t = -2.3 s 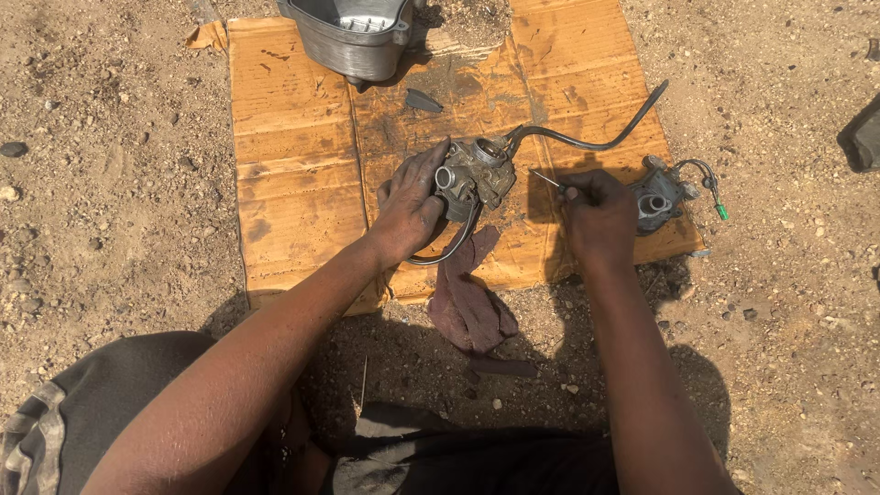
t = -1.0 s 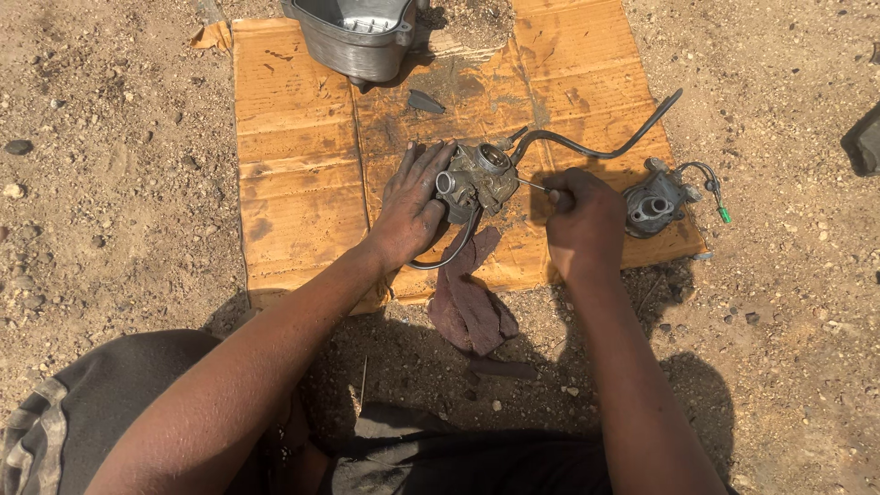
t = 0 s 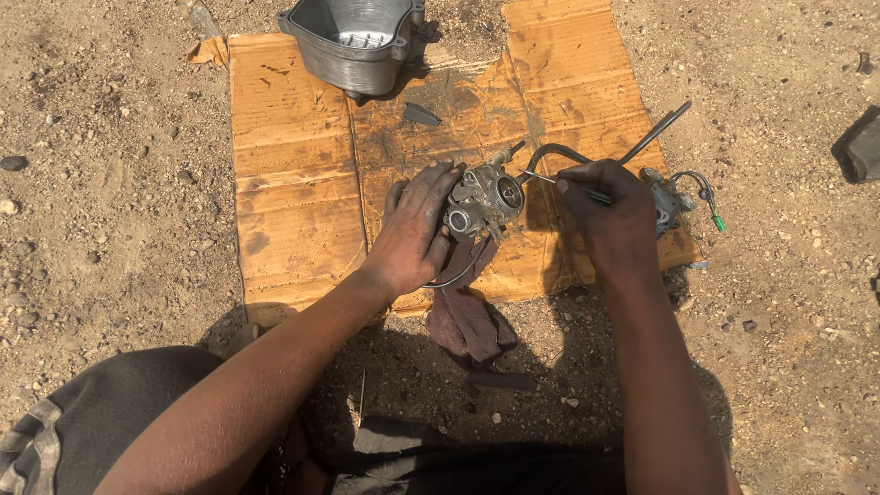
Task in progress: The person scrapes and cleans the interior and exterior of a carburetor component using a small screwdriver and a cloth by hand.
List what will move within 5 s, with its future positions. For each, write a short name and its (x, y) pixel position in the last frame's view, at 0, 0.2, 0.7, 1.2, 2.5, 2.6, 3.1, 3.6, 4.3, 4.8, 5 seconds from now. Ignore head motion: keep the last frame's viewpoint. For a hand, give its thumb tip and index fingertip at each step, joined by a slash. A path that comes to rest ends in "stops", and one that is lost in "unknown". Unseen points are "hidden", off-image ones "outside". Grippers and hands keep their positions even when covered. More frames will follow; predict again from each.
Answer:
small green-handled screwdriver: (569, 186) (571, 201) (554, 197) (540, 201) (543, 208) (542, 206) (539, 188) (539, 205) (533, 188) (526, 211) (522, 211)
left hand: (439, 236)/(455, 168) (439, 240)/(455, 178) (443, 241)/(457, 180) stops
right hand: (562, 187)/(566, 183) (570, 202)/(576, 198) (547, 197)/(558, 194) (521, 195)/(532, 199) (532, 192)/(541, 205) (533, 192)/(541, 207) (526, 187)/(536, 190) (523, 203)/(538, 203) (522, 194)/(534, 182) (513, 215)/(517, 212) (513, 218)/(519, 218)

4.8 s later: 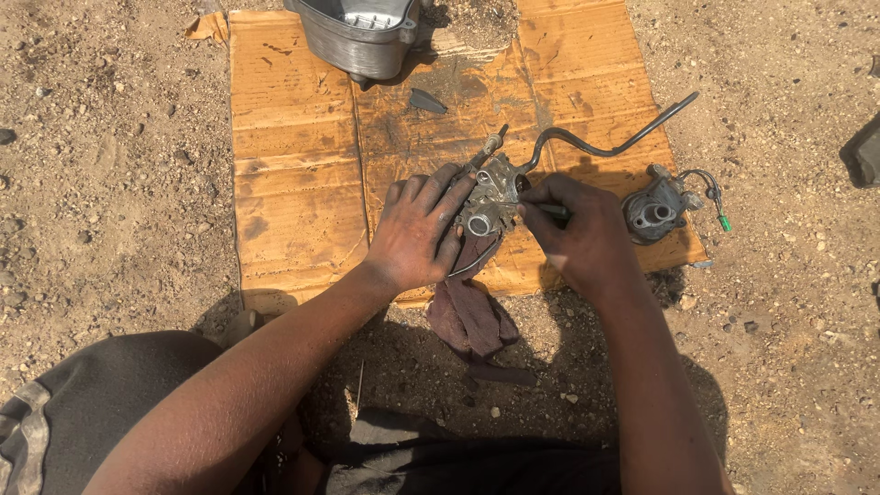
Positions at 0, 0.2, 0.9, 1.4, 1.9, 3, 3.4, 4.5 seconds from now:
small green-handled screwdriver: (533, 206) (528, 206) (530, 208) (569, 181) (535, 205) (523, 211) (524, 209) (527, 202)
left hand: (452, 235)/(468, 174) (453, 234)/(470, 175) (455, 232)/(470, 177) (462, 237)/(483, 181) (465, 236)/(483, 183) (462, 240)/(487, 184) (461, 240)/(482, 181) (462, 233)/(457, 164)
right hand: (520, 210)/(524, 207) (519, 213)/(525, 214) (525, 222)/(525, 217) (590, 176)/(584, 180) (531, 202)/(539, 204) (539, 212)/(531, 206) (521, 218)/(517, 210) (526, 198)/(535, 198)

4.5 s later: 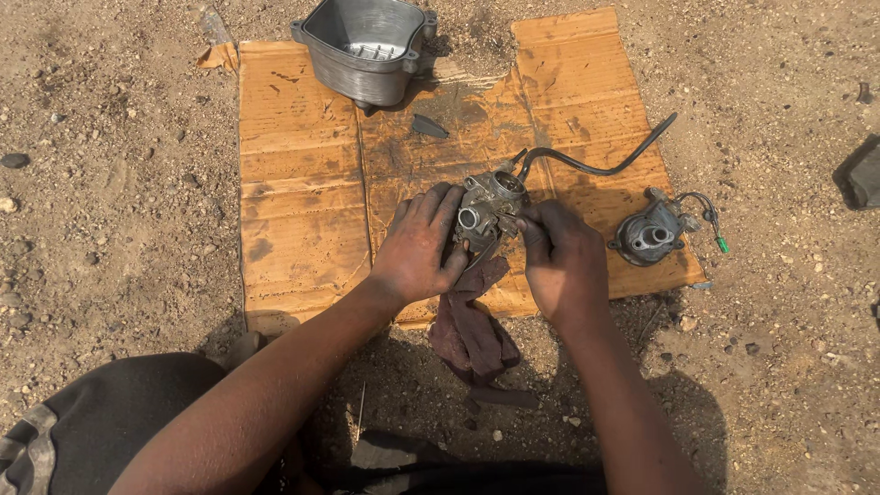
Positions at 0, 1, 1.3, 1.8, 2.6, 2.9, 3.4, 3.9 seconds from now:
small green-handled screwdriver: (523, 223) (532, 223) (544, 219) (531, 227) stops
right hand: (522, 219)/(530, 219) (536, 224)/(535, 225) (546, 216)/(544, 217) (538, 221)/(537, 231) (536, 223)/(531, 243) (536, 221)/(532, 238) stops

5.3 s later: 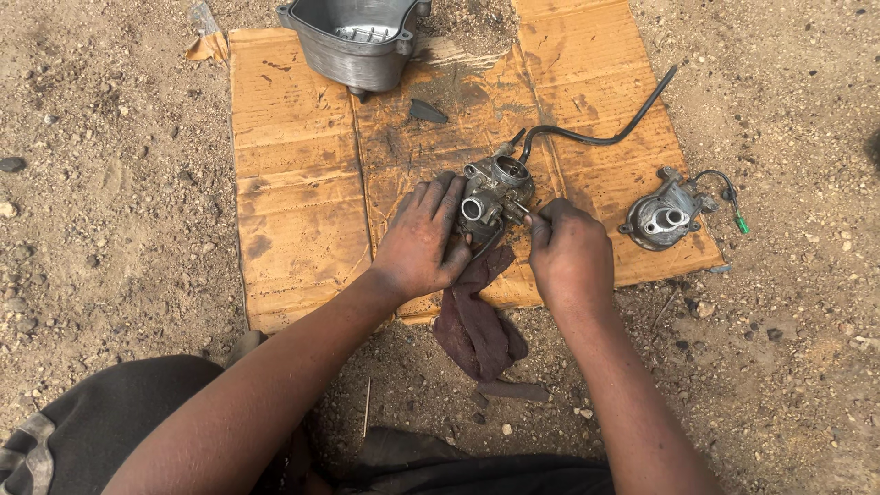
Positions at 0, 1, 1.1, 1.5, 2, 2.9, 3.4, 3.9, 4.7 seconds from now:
small green-handled screwdriver: (529, 214) (533, 219) (532, 216) (531, 219) (522, 222) (526, 221) (526, 226) (507, 232) (511, 235)
right hand: (532, 216)/(541, 223) (534, 216)/(543, 214) (531, 215)/(542, 216) (533, 216)/(544, 221) (526, 219)/(536, 224) (531, 220)/(533, 221) (527, 227)/(536, 235) (513, 226)/(527, 241) (514, 234)/(526, 245)

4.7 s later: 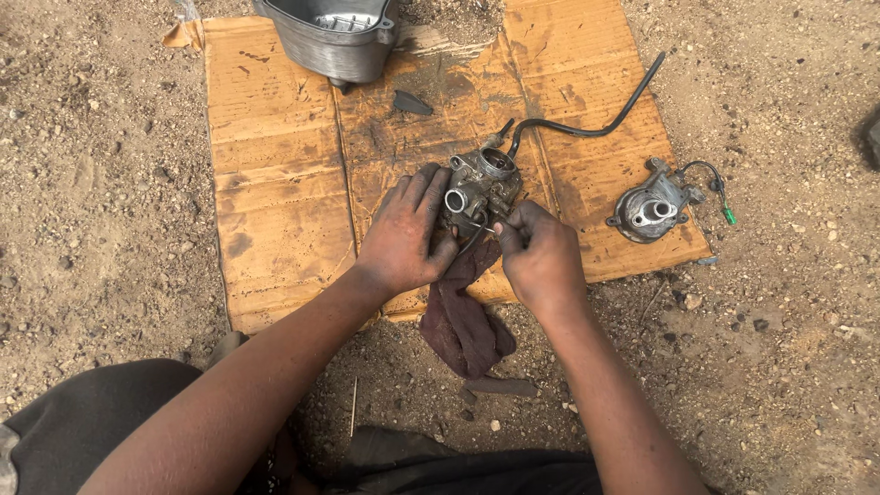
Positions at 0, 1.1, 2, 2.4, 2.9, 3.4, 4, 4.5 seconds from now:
small green-handled screwdriver: (498, 231) (520, 226) (493, 242) (502, 241) (508, 236) (518, 229) stops
right hand: (501, 230)/(513, 241) (512, 227)/(516, 221) (492, 237)/(500, 241) (503, 239)/(511, 248) (505, 235)/(512, 244) (513, 232)/(519, 242) stops

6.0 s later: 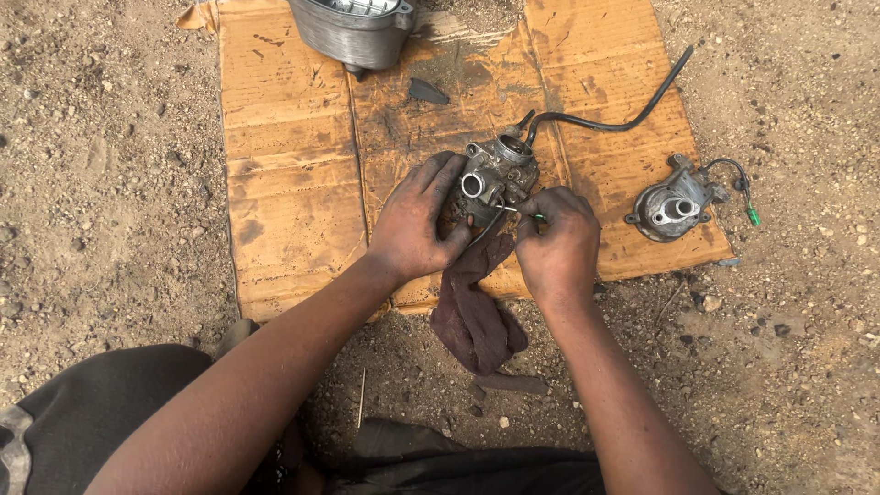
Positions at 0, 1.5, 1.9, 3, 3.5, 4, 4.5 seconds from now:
small green-handled screwdriver: (524, 212) (507, 222) (527, 216) (512, 218) (513, 221) (517, 215) (502, 227)
right hand: (531, 220)/(529, 218) (505, 222)/(507, 228) (520, 214)/(525, 216) (527, 227)/(516, 213) (504, 220)/(516, 223) (509, 218)/(520, 223) (505, 222)/(505, 227)

